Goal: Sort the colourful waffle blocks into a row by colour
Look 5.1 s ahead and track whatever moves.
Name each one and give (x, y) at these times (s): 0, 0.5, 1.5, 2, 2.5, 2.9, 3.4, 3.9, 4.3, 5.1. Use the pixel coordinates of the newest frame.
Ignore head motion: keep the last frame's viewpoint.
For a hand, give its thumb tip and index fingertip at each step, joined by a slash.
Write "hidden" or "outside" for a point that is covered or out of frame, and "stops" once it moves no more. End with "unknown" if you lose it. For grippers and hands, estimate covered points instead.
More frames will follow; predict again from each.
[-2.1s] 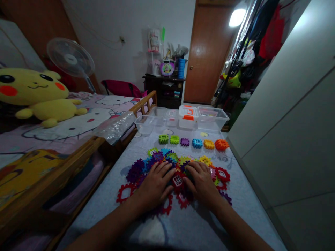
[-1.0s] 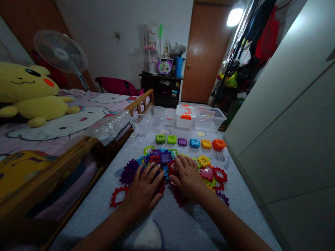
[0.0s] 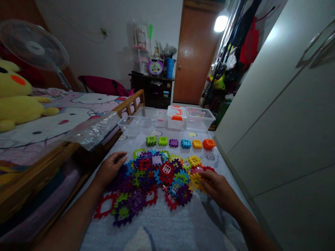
yellow waffle block: (194, 161) (194, 161) (194, 161) (195, 160) (192, 160) (192, 160) (199, 140) (196, 142) stops
right hand: (202, 181)/(196, 179) (198, 165)/(195, 160) (192, 182)/(192, 173) (199, 168)/(192, 156) (198, 163)/(188, 159) (198, 164)/(190, 159) (201, 145)/(197, 138) (198, 148)/(196, 142) (198, 148)/(194, 141) (192, 159)/(188, 159)

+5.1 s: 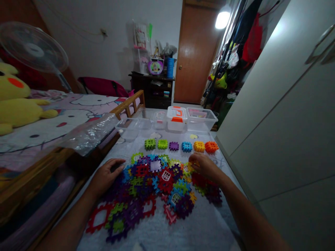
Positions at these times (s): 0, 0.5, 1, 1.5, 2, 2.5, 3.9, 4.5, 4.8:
green lattice waffle block: hidden hidden hidden (184, 191) (185, 191) (190, 186) (149, 142) stops
blue waffle block with white window: (175, 199) (175, 199) (176, 197) (198, 180) hidden hidden hidden (194, 178) (194, 178)
right hand: (194, 165)/(189, 164) (194, 187)/(190, 177) (185, 212)/(176, 191) (201, 189)/(195, 170) (192, 199)/(184, 177) (192, 195)/(189, 176) (151, 149)/(148, 139) (180, 149)/(179, 140) (202, 162)/(199, 157)

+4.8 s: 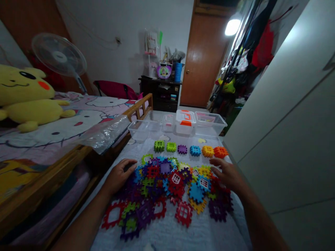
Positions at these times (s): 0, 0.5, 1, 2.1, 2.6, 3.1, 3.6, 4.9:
dark purple waffle block: (165, 168) (165, 168) (165, 168) (167, 164) (180, 175) (179, 179) (182, 180) (185, 181)
purple lattice waffle block: (185, 174) (185, 174) (185, 174) (188, 178) (184, 178) (182, 180) (184, 182) hidden
left hand: (137, 165)/(138, 164) (137, 166)/(137, 164) (158, 174)/(163, 163) (164, 162)/(167, 162) (179, 166)/(184, 167) (184, 180)/(183, 171) (184, 196)/(187, 173) (187, 191)/(190, 173)
right hand: (212, 167)/(208, 162) (197, 174)/(193, 172) (193, 177)/(190, 177) (192, 174)/(189, 174) (193, 181)/(188, 179) (185, 191)/(184, 168) (185, 190)/(184, 172) (193, 180)/(188, 170)

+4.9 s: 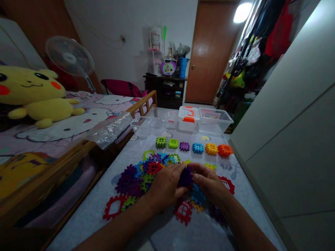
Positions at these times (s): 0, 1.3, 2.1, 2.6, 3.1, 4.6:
dark purple waffle block: (185, 178) (162, 153) (153, 146) (150, 143) (150, 143) (147, 144)
green waffle block with white window: (149, 155) (149, 155) (149, 155) (149, 155) (149, 155) (146, 147)
left hand: (186, 189)/(190, 170) (162, 160)/(164, 146) unknown
right hand: (193, 177)/(188, 167) (201, 171)/(199, 163) (199, 171)/(197, 165) stops

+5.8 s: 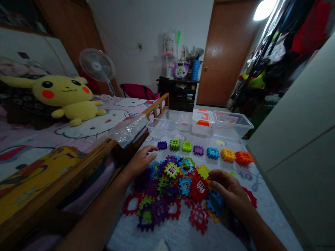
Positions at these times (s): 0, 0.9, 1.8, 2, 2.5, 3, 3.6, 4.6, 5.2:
solid purple waffle block: (144, 176) (141, 176) (149, 158) (156, 166) (156, 168) (162, 163) (187, 186) (201, 180) (201, 181)
left hand: (158, 154)/(160, 151) (147, 168)/(148, 165) (152, 158)/(149, 156) (162, 163)/(160, 161) (155, 178)/(161, 162) (170, 173)/(169, 157) (193, 201)/(196, 171) (166, 173)/(162, 165) (161, 169)/(167, 159)
right hand: (210, 181)/(209, 177) (208, 183)/(204, 181) (207, 183)/(203, 182) (207, 183)/(204, 182) (207, 183)/(204, 183) (207, 183)/(204, 183) (188, 195)/(189, 174) (202, 187)/(199, 173) (204, 188)/(199, 172)

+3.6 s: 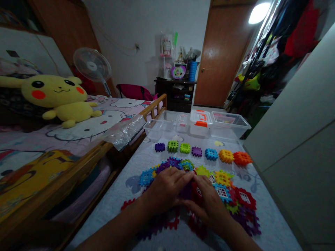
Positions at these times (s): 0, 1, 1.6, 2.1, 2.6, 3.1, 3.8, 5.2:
solid purple waffle block: (186, 190) (200, 183) (200, 184) (197, 179) (175, 174) (187, 160) (195, 149) (196, 150)
left hand: (192, 205)/(195, 174) (165, 177)/(159, 168) (159, 172)/(165, 161) (165, 171)/(171, 158) (155, 161)/(157, 156) (157, 162)/(159, 158) (158, 162)/(159, 159) (161, 153)/(163, 150)
right hand: (187, 199)/(188, 177) (201, 190)/(198, 175) (203, 190)/(198, 174) (200, 185)/(196, 168) (176, 180)/(173, 166) (189, 167)/(184, 153) (196, 154)/(195, 146) (192, 185)/(186, 168)

